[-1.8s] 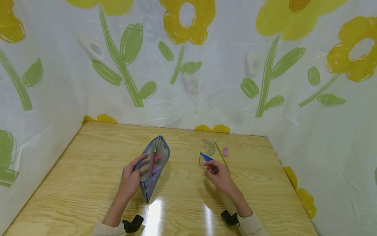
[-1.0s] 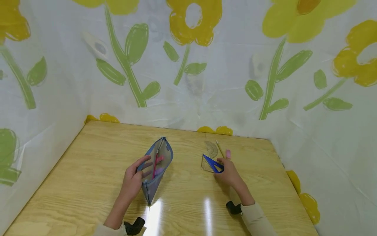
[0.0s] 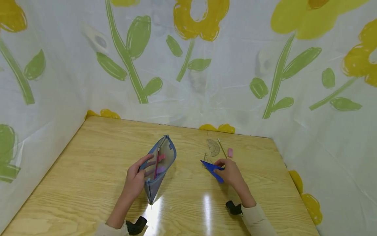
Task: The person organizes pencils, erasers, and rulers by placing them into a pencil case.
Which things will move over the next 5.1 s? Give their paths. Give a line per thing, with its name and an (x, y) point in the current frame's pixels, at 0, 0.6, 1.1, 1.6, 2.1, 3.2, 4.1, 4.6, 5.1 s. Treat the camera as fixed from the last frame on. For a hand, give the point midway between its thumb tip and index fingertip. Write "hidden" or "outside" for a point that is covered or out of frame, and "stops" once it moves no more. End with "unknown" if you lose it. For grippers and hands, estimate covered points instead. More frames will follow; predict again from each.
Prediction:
blue triangle ruler: (213, 170) (201, 165) (187, 153) (169, 155) (169, 159) (158, 169) stops
right hand: (213, 170) (201, 164) (187, 153) (170, 152) (169, 156) (179, 162) (207, 163) (210, 165) (209, 166)

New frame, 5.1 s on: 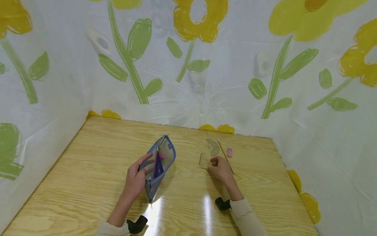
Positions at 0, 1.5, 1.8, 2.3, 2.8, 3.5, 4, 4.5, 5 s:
clear triangle ruler: (204, 163) (199, 164) (198, 168) (196, 170) (189, 168) (175, 155) (167, 159) (167, 158) (160, 166)
right hand: (208, 166) (198, 166) (197, 171) (195, 171) (187, 164) (174, 152) (168, 157) (170, 153) (171, 152)

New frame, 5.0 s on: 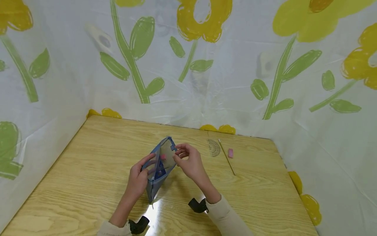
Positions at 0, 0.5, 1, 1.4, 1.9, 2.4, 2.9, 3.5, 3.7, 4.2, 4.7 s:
clear protractor: (214, 147) (214, 147) (214, 147) (214, 147) (214, 147) (214, 147) (211, 144) (210, 144) (210, 145) (208, 151) (198, 161)
right hand: (173, 153) (182, 157) (194, 161) (200, 161) (207, 155) (212, 148) (211, 146) (207, 147) (207, 149) (203, 152) (193, 156)

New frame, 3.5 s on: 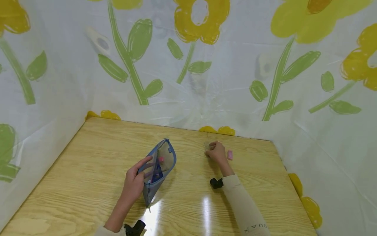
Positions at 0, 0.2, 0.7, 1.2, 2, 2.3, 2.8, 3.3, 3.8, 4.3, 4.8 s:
clear protractor: (209, 146) (209, 147) (207, 153) (197, 163) (180, 153) (174, 155) (168, 158) (167, 159) (157, 168) stops
right hand: (206, 149) (206, 151) (202, 154) (192, 158) (175, 147) (170, 149) (169, 150) (170, 150) (168, 150) (172, 153) (187, 161)

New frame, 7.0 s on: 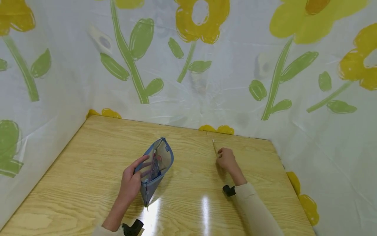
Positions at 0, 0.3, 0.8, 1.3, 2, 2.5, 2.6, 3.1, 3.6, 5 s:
blue mesh pencil case: (154, 170) (154, 171) (154, 171) (154, 171) (154, 171) (163, 171) (165, 172) (158, 171) stops
yellow pencil: (216, 152) (211, 157) (213, 159) (206, 160) (198, 148) (200, 146) (197, 147) (177, 150) (170, 153) (158, 168)
left hand: (141, 164) (141, 165) (141, 165) (141, 165) (141, 164) (151, 164) (152, 165) (145, 165) stops
right hand: (218, 157) (212, 160) (211, 160) (203, 159) (194, 150) (195, 148) (193, 148) (174, 152) (167, 154) (175, 157)

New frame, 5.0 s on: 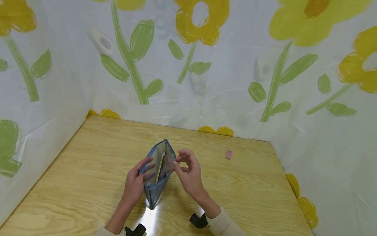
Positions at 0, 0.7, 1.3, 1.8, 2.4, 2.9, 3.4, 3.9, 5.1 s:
pink eraser: (229, 155) (229, 155) (229, 155) (229, 155) (229, 155) (229, 155) (227, 154) (225, 155) (213, 155)
right hand: (174, 158) (203, 160) (221, 160) (228, 160) (226, 161) (229, 157) (226, 156) (224, 156) (212, 156)

